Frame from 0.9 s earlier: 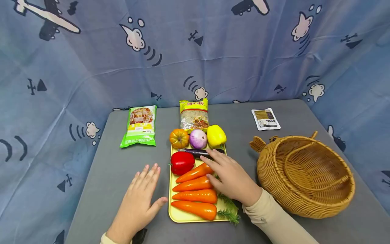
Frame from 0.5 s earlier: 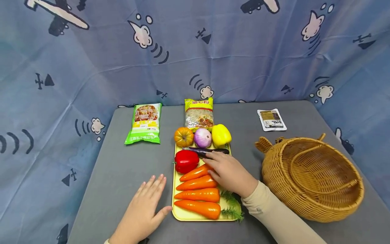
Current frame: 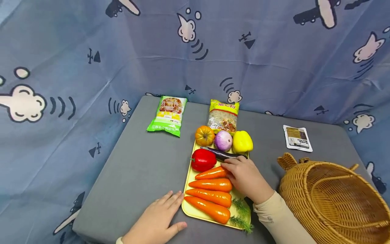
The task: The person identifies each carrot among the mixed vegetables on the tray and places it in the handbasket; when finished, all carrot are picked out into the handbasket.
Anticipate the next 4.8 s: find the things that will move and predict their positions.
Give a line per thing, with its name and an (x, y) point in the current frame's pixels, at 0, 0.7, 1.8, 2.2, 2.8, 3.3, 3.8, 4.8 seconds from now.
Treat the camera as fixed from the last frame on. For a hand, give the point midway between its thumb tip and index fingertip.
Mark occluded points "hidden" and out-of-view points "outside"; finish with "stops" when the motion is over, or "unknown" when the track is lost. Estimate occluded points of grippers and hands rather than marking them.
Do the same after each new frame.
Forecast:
orange carrot with green top: (214, 174) (222, 173) (344, 222) (348, 232) stops
orange carrot with green top: (213, 184) (213, 184) (213, 184) (213, 184) (213, 184) (208, 185) (210, 181) (220, 174)
right hand: (229, 169) (240, 174) (362, 225) (356, 218) (255, 203) (230, 193) (230, 188) (244, 184)

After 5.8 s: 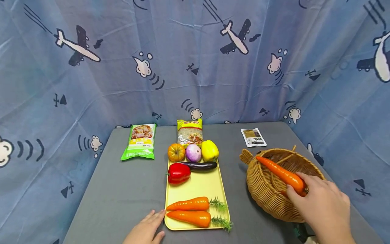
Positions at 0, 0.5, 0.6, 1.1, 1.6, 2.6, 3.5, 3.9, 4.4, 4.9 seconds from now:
orange carrot with green top: (283, 174) (291, 182) (292, 186) (292, 190) (293, 192) hidden (293, 192) stops
right hand: (298, 180) (309, 186) (308, 187) (301, 188) (297, 189) (268, 188) (233, 192) (222, 195) (211, 200) (210, 201)

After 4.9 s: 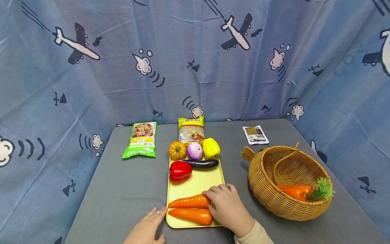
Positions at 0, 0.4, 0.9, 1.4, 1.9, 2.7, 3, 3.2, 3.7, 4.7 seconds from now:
orange carrot with green top: (192, 201) (192, 200) (194, 196) (198, 193) (200, 191) (229, 168) (257, 163) (274, 164) (289, 177) (285, 177)
right hand: (211, 199) (211, 197) (212, 195) (217, 194) (218, 193) (250, 175) (275, 173) (292, 174) (306, 182) (301, 181)

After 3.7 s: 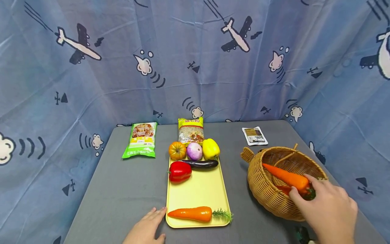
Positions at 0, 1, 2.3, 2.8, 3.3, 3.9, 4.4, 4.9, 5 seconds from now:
orange carrot with green top: (288, 177) (285, 178) (277, 177) stops
right hand: (305, 182) (300, 181) (271, 186) (236, 199) (215, 210) (209, 214) stops

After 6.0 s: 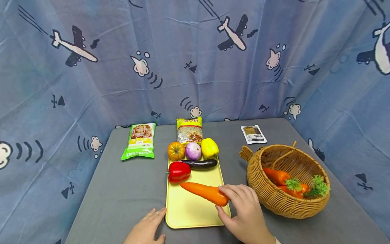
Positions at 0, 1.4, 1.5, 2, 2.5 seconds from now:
orange carrot with green top: (206, 192) (290, 172) (295, 172) (293, 177) (291, 176)
right hand: (225, 196) (305, 184) (310, 184) (310, 183) (306, 182)

